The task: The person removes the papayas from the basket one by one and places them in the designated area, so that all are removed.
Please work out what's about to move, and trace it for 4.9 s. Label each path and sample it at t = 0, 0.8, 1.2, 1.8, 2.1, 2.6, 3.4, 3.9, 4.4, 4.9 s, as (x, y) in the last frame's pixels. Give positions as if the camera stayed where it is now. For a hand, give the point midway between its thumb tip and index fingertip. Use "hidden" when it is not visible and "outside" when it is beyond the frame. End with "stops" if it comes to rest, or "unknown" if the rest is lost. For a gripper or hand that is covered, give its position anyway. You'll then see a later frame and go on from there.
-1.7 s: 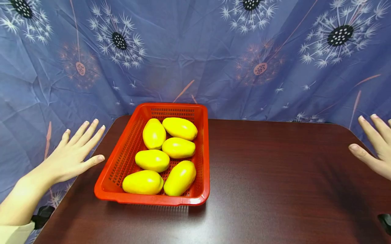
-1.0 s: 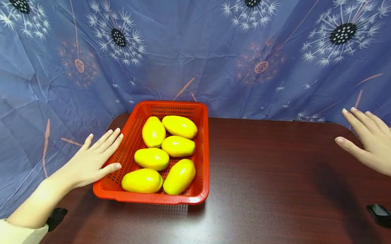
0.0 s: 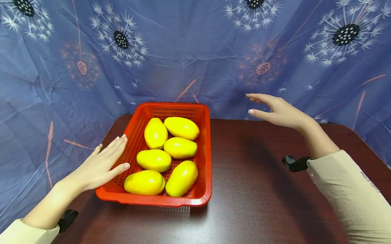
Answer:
yellow papaya: (182, 128) (182, 128) (182, 128) (182, 128) (181, 128) (179, 130) (180, 130) (179, 126) (179, 116) (189, 108)
right hand: (251, 103) (199, 105) (185, 110) (178, 120) (178, 125) (176, 127) (176, 128) (175, 121) (178, 110) (190, 101)

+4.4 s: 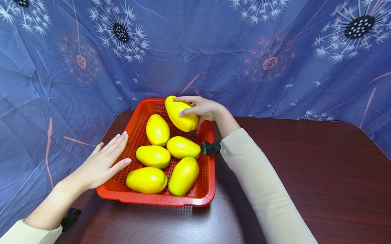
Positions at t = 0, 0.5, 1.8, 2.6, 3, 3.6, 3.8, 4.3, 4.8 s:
yellow papaya: (181, 113) (192, 106) (232, 120) (235, 129) (236, 129) (237, 128) (236, 128) (234, 130) (234, 130)
right hand: (180, 107) (193, 97) (234, 112) (238, 120) (239, 119) (241, 118) (241, 118) (244, 111) (240, 103)

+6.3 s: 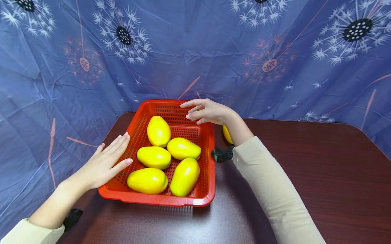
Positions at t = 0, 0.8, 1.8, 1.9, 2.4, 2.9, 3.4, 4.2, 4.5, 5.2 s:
yellow papaya: (184, 149) (184, 149) (183, 149) (184, 149) (181, 146) (180, 137) (182, 132) (191, 123) (197, 121) (211, 119)
right hand: (188, 112) (179, 132) (176, 149) (177, 148) (174, 142) (174, 129) (178, 122) (189, 111) (196, 109) (212, 106)

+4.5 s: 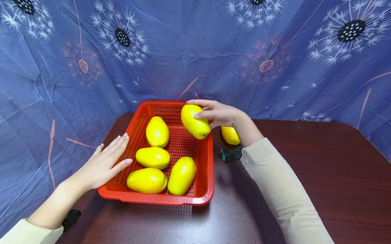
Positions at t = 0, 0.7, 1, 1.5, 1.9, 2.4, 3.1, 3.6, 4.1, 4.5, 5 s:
yellow papaya: (195, 121) (209, 119) (215, 118) (226, 117) (234, 117) (244, 119) (253, 122) (255, 125) (254, 127) stops
right hand: (194, 109) (210, 106) (216, 105) (227, 104) (235, 104) (246, 106) (255, 109) (258, 113) (257, 116) (257, 118) (254, 118)

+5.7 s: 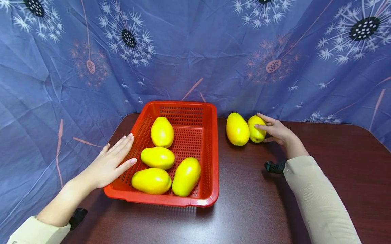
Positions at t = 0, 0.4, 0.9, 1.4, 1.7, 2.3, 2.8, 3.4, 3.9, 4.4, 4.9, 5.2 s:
right hand: (260, 119) (261, 119) (266, 113) (256, 95) (238, 92) (201, 105) (185, 117) (178, 133) (180, 150) (179, 160) (183, 169) (183, 173)

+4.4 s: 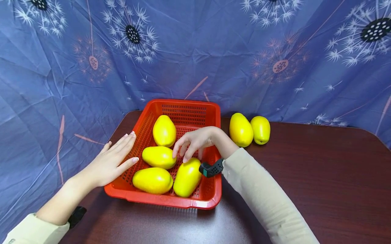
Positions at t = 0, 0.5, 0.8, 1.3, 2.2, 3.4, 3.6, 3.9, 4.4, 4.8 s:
yellow papaya: (188, 178) (187, 178) (187, 179) (188, 179) (187, 179) (180, 163) (179, 159) (175, 146) (178, 132) (191, 120)
right hand: (182, 160) (185, 170) (185, 173) (187, 177) (188, 176) (183, 158) (182, 154) (179, 141) (182, 126) (195, 115)

